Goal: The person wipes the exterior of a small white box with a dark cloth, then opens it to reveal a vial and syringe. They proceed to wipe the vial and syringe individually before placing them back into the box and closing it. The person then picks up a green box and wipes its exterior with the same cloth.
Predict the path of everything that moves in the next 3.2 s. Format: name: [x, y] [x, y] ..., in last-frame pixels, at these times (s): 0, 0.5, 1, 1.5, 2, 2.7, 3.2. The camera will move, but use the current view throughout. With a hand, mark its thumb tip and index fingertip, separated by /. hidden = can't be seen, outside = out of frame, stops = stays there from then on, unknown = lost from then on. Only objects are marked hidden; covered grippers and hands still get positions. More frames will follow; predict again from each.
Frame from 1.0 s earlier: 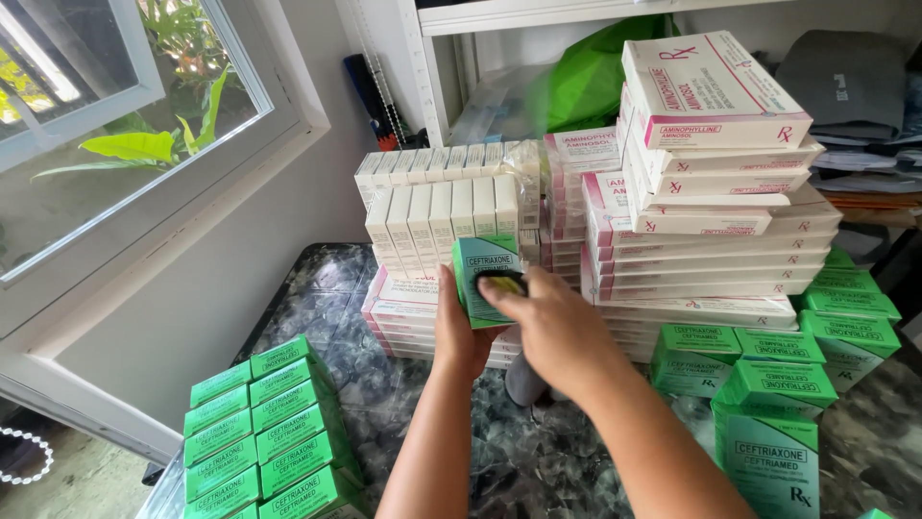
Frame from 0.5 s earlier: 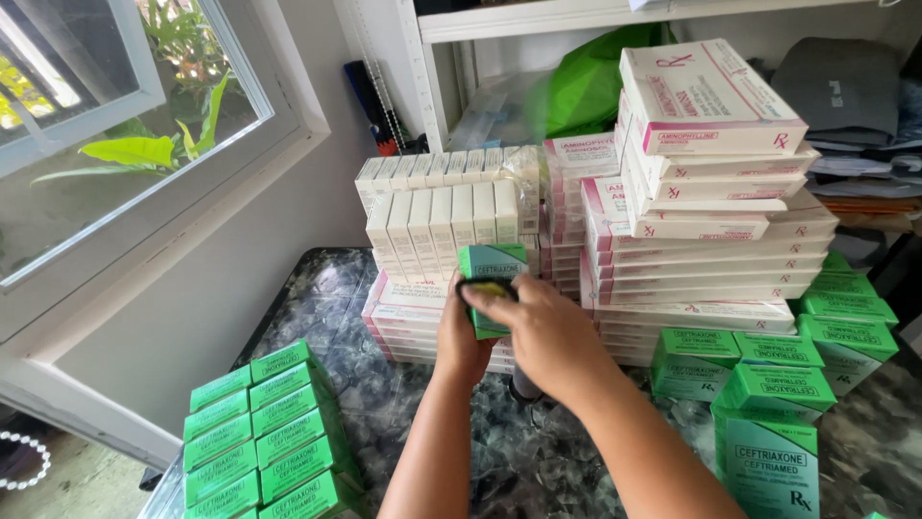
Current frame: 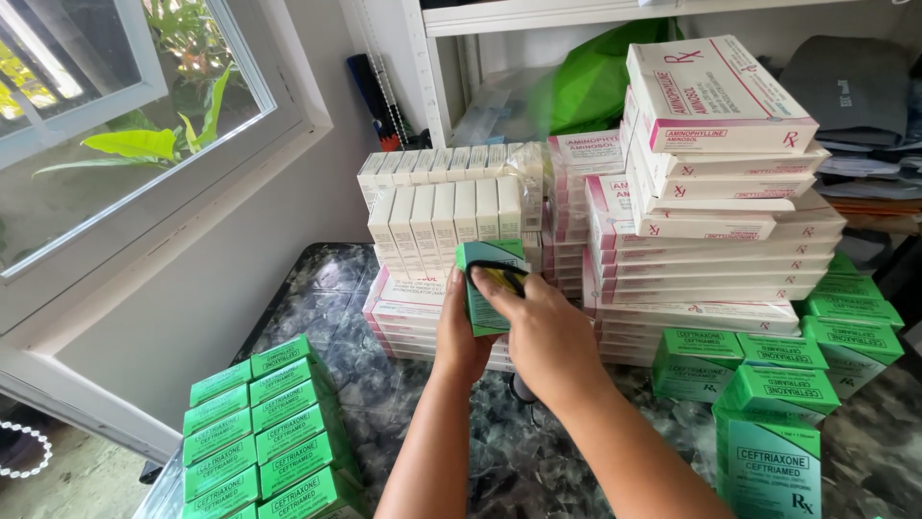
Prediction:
dark gray and yellow cloth: [501, 280] [543, 357] [536, 322] [529, 364] [526, 374] [527, 388] [481, 320]
left hand: [454, 274]/[480, 259] [458, 278]/[470, 253] [469, 279]/[478, 249] [471, 282]/[482, 246] [466, 282]/[477, 250] stops
right hand: [523, 310]/[474, 272] [528, 290]/[523, 249] [496, 352]/[512, 236] [488, 353]/[484, 306] [473, 347]/[483, 287] [466, 339]/[492, 252] [467, 347]/[482, 339]

